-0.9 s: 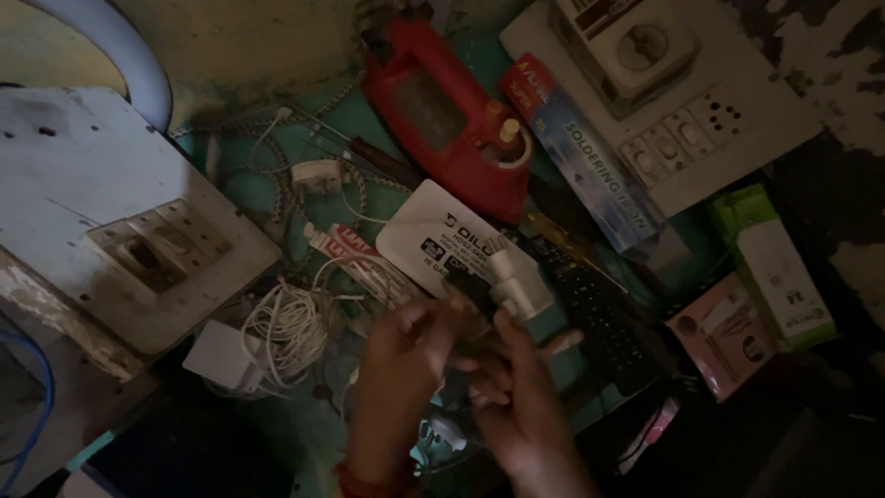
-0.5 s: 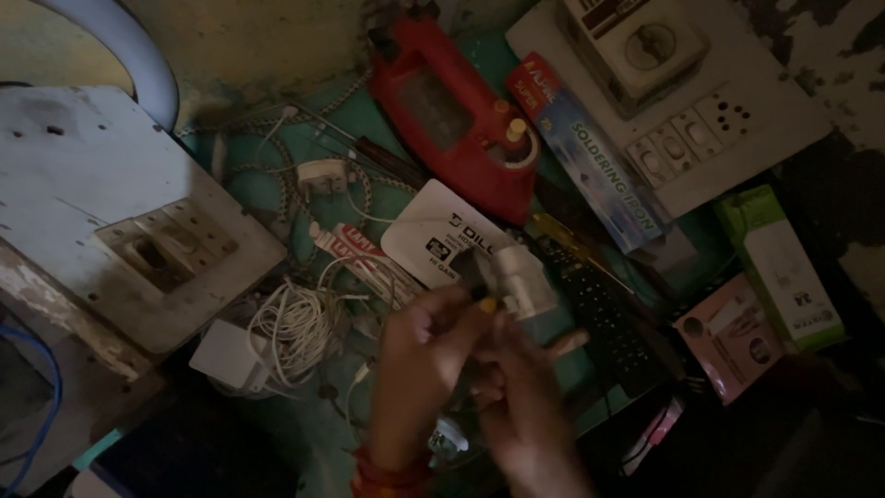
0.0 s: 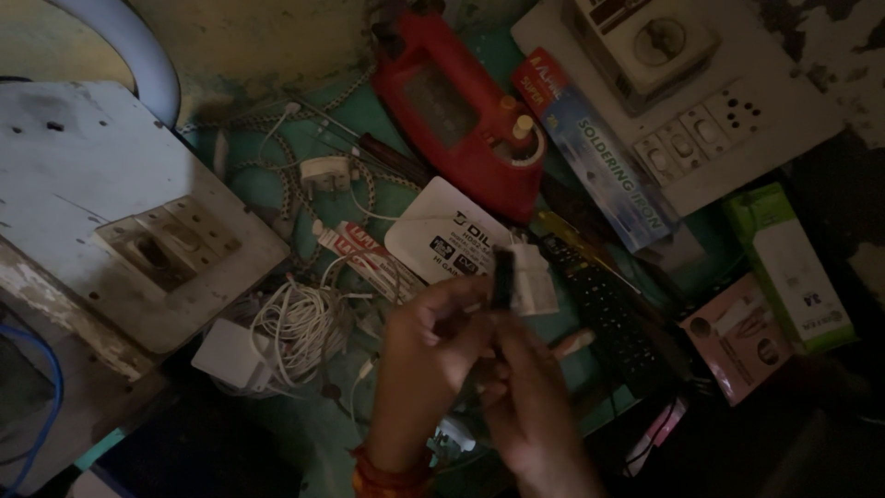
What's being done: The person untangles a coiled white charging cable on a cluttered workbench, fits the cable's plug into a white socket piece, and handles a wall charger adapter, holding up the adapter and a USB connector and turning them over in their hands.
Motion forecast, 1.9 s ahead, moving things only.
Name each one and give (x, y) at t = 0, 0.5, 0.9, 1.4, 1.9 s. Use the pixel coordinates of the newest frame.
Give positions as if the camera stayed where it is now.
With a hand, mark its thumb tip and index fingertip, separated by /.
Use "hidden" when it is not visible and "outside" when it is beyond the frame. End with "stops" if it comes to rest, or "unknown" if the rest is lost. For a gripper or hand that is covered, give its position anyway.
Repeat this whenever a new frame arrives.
black electrical tape roll: (503, 279) (511, 313) (510, 343) (514, 344) (487, 340)
left hand: (485, 310)/(489, 285) (473, 307)/(486, 289) (466, 334)/(483, 299) (468, 345)/(488, 300) (450, 321)/(464, 286)
right hand: (507, 324)/(501, 334) (586, 289)/(499, 295) (540, 316)/(519, 301) (506, 365)/(520, 318) (514, 344)/(495, 321)

